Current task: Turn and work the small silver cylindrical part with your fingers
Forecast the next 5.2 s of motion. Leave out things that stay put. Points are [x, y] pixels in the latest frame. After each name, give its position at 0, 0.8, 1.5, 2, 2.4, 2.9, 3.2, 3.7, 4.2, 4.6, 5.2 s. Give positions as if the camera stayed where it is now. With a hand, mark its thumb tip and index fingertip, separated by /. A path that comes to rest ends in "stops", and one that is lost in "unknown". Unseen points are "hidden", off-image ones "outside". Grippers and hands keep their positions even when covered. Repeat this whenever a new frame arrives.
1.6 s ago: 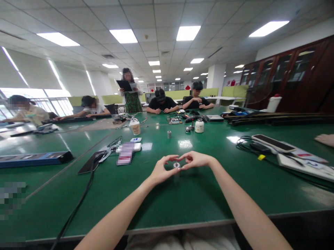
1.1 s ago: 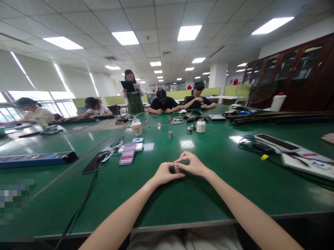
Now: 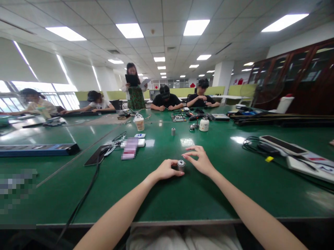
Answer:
right hand: [184, 156]/[183, 156] [183, 157]/[183, 155] [187, 151]/[189, 150] unknown

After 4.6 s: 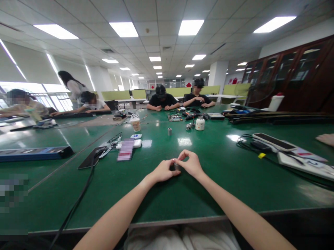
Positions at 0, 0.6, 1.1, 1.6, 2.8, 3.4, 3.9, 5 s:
right hand: [174, 159]/[179, 160] [176, 161]/[177, 162] [177, 160]/[178, 160] [177, 161]/[177, 154] [178, 160]/[179, 155] [187, 153]/[187, 153] [181, 154]/[181, 154] [177, 161]/[176, 158]

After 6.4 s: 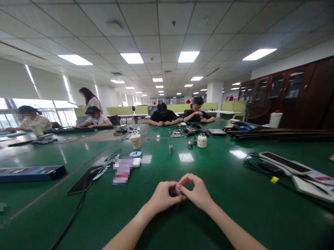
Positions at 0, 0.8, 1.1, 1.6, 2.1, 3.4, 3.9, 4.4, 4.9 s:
left hand: [185, 197]/[183, 195] [185, 198]/[182, 195] [186, 198]/[183, 195] [186, 201]/[183, 195] [183, 201]/[185, 190] stops
right hand: [179, 185]/[179, 185] [179, 184]/[179, 183] [177, 184]/[181, 185] [182, 176]/[189, 178] [187, 178]/[186, 173] [180, 186]/[180, 190] [177, 187]/[181, 186] stops

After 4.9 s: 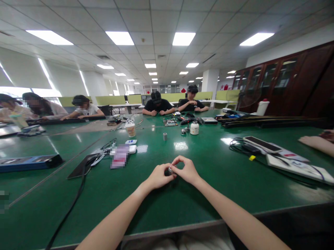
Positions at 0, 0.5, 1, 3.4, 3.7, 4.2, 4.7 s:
small silver metal cylinder: [171, 171] [171, 170] [171, 169] hidden [169, 160] [167, 158] [167, 158]
left hand: [175, 176]/[177, 169] [175, 176]/[176, 170] [174, 175]/[175, 167] [160, 154]/[161, 152] [166, 154]/[166, 151] [167, 155]/[169, 154] [167, 155]/[170, 151]

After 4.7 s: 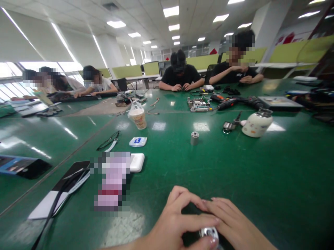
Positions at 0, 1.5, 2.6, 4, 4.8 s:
small silver metal cylinder: [209, 237] [207, 197] [208, 199] [208, 202] [209, 202]
left hand: [214, 240]/[222, 224] [206, 194]/[210, 189] [217, 204]/[216, 183] [193, 178]/[196, 166] [208, 196]/[210, 182]
right hand: [206, 245]/[195, 214] [207, 210]/[198, 191] [206, 212]/[200, 194] [206, 215]/[202, 197] [205, 215]/[201, 198]

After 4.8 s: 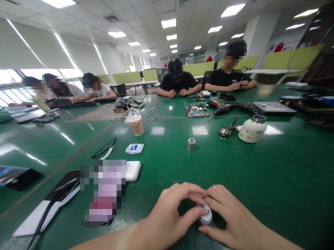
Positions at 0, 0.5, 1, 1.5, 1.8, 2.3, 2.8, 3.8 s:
left hand: [204, 209]/[206, 193] [207, 215]/[208, 203] [209, 220]/[210, 202] [213, 225]/[210, 207] [204, 213]/[213, 207] [208, 214]/[214, 197] [186, 183]/[186, 173] [206, 215]/[219, 206]
right hand: [202, 228]/[198, 210] [203, 228]/[197, 208] [204, 226]/[197, 208] [203, 227]/[197, 208] [202, 228]/[198, 206] [202, 231]/[199, 209] [202, 234]/[198, 208] [203, 227]/[197, 203]

